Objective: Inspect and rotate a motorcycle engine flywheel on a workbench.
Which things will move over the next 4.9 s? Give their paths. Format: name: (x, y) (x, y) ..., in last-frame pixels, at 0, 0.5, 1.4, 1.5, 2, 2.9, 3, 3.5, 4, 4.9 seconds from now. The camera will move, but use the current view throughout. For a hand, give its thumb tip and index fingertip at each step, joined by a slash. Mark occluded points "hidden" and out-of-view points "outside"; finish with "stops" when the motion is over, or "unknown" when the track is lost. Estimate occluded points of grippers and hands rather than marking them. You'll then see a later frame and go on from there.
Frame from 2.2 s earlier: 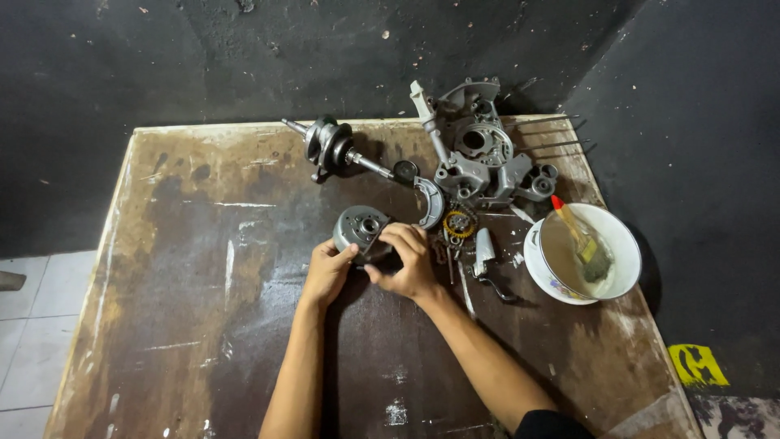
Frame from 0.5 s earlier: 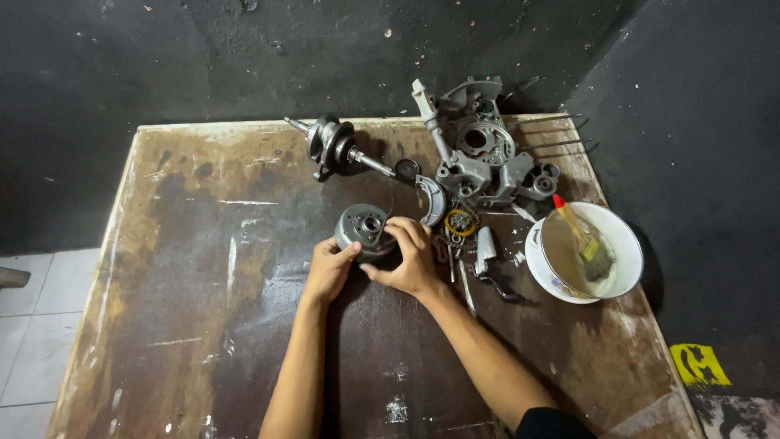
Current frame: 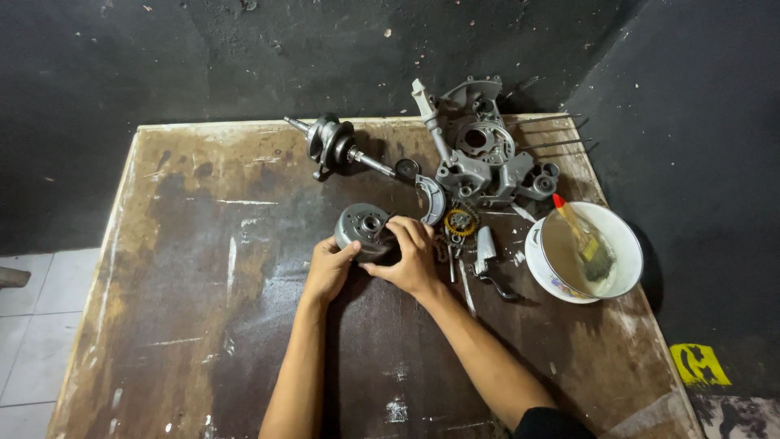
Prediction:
round grey metal flywheel: (364, 230) (364, 231) (364, 231) (363, 231) (365, 230) (369, 233) (368, 232) (369, 237) (367, 247) (359, 239)
small dark piece of sandpaper: (388, 234) (387, 234) (388, 233) (381, 238) (385, 237) (388, 235) (382, 241) (390, 240) (385, 252) (377, 242)
left hand: (358, 242)/(362, 235) (357, 243)/(362, 236) (357, 242)/(362, 236) (357, 243)/(361, 237) (358, 243)/(363, 236) (339, 232)/(357, 230) (339, 231)/(357, 230) (342, 237)/(358, 234) (342, 250)/(356, 249) (339, 242)/(351, 240)
right hand: (367, 266)/(386, 227) (365, 265)/(386, 226) (365, 267)/(384, 227) (365, 267)/(380, 236) (365, 267)/(384, 232) (366, 269)/(385, 230) (368, 269)/(382, 238) (367, 272)/(388, 233) (365, 281)/(385, 251) (366, 275)/(376, 240)

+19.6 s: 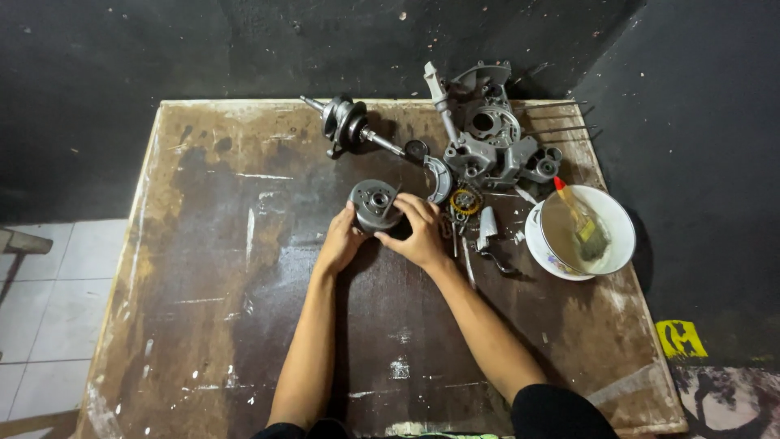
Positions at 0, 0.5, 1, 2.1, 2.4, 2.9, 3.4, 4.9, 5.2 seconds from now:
left hand: (348, 203)/(369, 202) (348, 205)/(371, 205) (351, 206)/(371, 207) (351, 206)/(374, 206) (351, 207)/(373, 207) (350, 206)/(371, 205) (348, 206)/(369, 203) (359, 211)/(370, 207) (369, 219)/(374, 210)

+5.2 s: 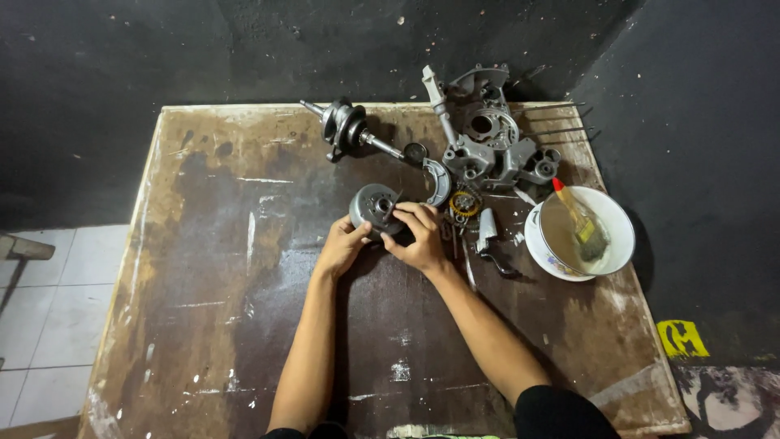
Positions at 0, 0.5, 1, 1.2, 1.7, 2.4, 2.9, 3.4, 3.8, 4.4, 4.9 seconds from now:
left hand: (369, 222)/(374, 213) (368, 220)/(374, 212) (368, 220)/(373, 214) (367, 219)/(374, 215) (352, 213)/(372, 213) stops

